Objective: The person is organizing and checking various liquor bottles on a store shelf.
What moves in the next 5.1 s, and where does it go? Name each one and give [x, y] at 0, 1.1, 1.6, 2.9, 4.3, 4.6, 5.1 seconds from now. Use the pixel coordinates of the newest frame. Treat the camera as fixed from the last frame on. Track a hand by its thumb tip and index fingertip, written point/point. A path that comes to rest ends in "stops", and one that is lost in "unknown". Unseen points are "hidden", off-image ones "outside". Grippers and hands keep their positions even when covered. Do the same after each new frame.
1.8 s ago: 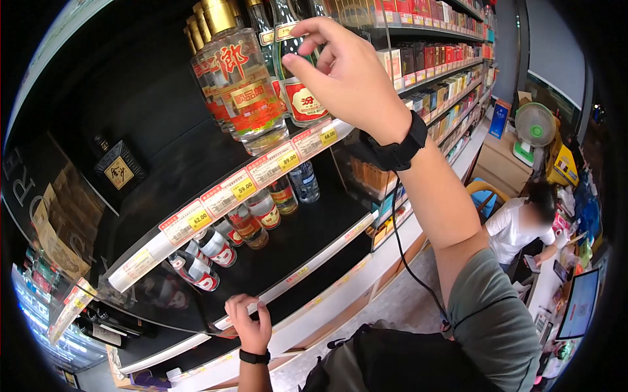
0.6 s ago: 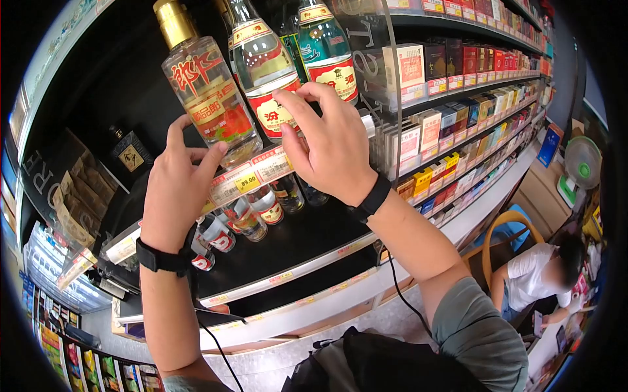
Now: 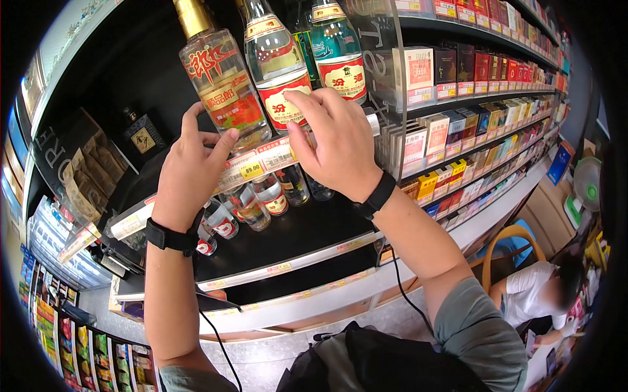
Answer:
left hand: [235, 131]/[204, 108] [221, 223]/[197, 209] [222, 255]/[214, 251] [242, 328]/[252, 317] [249, 201]/[224, 190] [253, 201]/[228, 191] [252, 201]/[230, 196]
right hand: [296, 125]/[292, 95] [297, 129]/[298, 110] [298, 122]/[305, 127] [313, 109]/[317, 113] [296, 119]/[308, 126] [295, 120]/[306, 126] [300, 117]/[311, 122]

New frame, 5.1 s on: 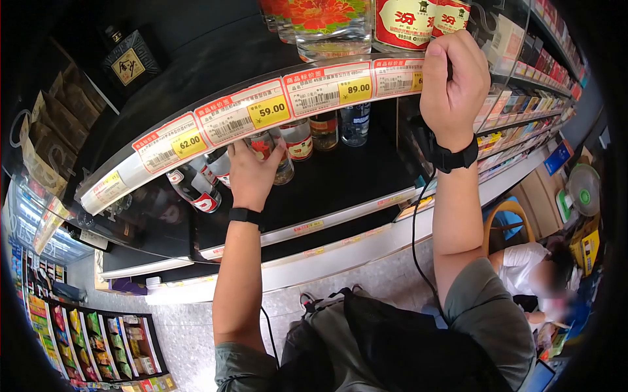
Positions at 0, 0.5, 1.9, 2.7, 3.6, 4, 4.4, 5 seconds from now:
clear gold-capped liquor bottle with red label: [270, 155] [269, 166] hidden [173, 11] outside outside outside outside
left hand: [281, 142]/[247, 136] [284, 166]/[250, 143] unknown

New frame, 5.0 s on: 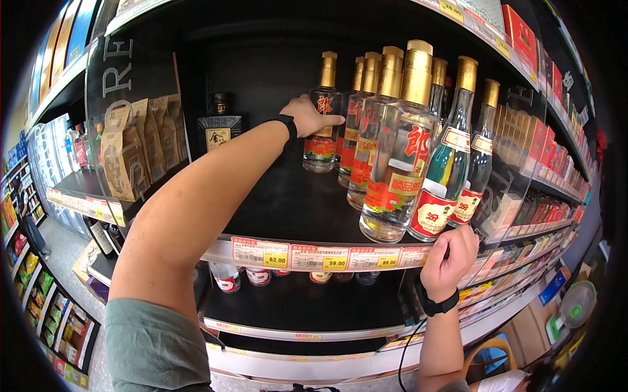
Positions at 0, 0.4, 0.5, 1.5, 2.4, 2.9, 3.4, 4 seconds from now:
clear gold-capped liquor bottle with red label: [322, 127] [322, 126] [320, 127] [318, 127] [331, 104] [330, 96] [325, 103] [322, 104]
left hand: [341, 118]/[308, 102] [343, 120]/[307, 102] [341, 118]/[303, 102] [343, 117]/[299, 93] [375, 112]/[389, 136] [371, 121]/[384, 141] [371, 119]/[376, 137] [368, 127]/[372, 134]

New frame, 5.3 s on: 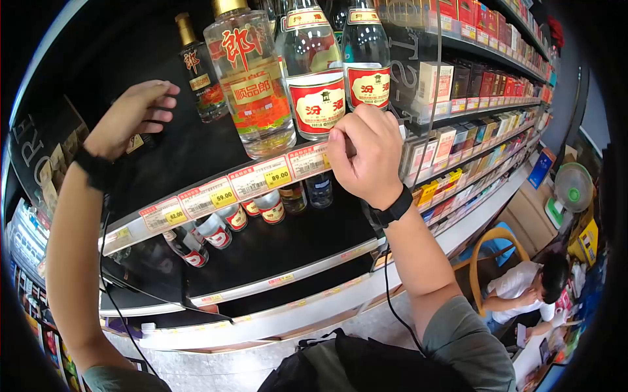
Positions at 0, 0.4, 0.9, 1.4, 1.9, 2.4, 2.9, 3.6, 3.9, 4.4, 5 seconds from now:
clear gold-capped liquor bottle with red label: [292, 197] [292, 197] [292, 197] [289, 199] [291, 199] [287, 202] [292, 245] [197, 317] [97, 310] [80, 147] [155, 96]
left hand: [165, 81]/[174, 92] [70, 174]/[87, 167] [201, 313]/[210, 316] [196, 312]/[205, 313] [203, 304]/[211, 306] [228, 287]/[232, 283] [278, 275]/[252, 235] [198, 311]/[163, 282] [123, 357]/[54, 277] [124, 179]/[99, 130] [168, 118]/[151, 83]
right hand: [334, 132]/[342, 134] [336, 225]/[336, 219] [274, 176]/[276, 165] [273, 166]/[277, 162] [280, 165]/[286, 159] [281, 187]/[288, 174] [287, 260]/[278, 233] outside/[157, 381] [252, 351]/[231, 340] [307, 252]/[307, 244] [307, 251]/[306, 247]

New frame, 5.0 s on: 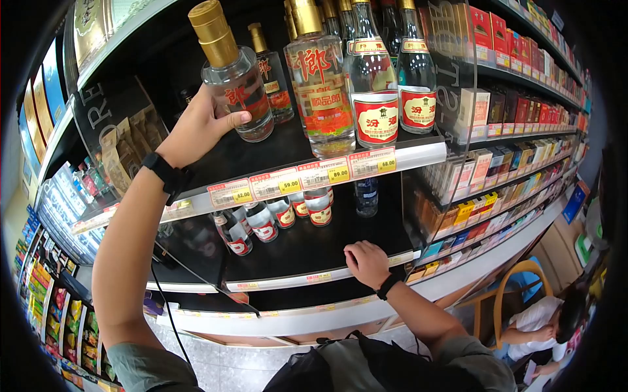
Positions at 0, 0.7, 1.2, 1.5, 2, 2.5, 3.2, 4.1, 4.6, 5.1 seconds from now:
clear gold-capped liquor bottle with red label: [238, 90] [262, 92] [264, 91] [266, 91] [266, 90] [267, 91] [270, 103] stops
clear blue-capped liquor bottle with blue label: [366, 196] [366, 196] [366, 196] [366, 196] [366, 196] [366, 196] [368, 196] [367, 193] [368, 196] [372, 214]
left hand: [248, 111]/[231, 79] [267, 88]/[258, 76] [268, 87]/[257, 79] [269, 85]/[259, 76] [270, 86]/[261, 75] [263, 86]/[249, 69] unknown

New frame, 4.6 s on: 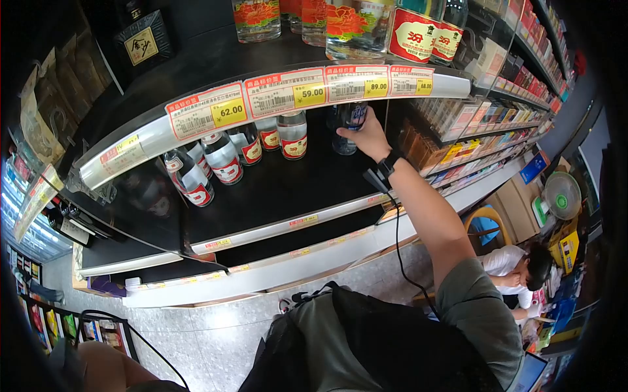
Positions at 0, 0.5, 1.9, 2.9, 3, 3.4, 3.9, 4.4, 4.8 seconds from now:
clear blue-capped liquor bottle with blue label: [349, 125] [363, 145] outside outside outside outside outside outside outside
right hand: [338, 129]/[356, 104] [347, 166]/[363, 132] [213, 3]/outside [236, 1]/outside [232, 2]/outside outside unknown

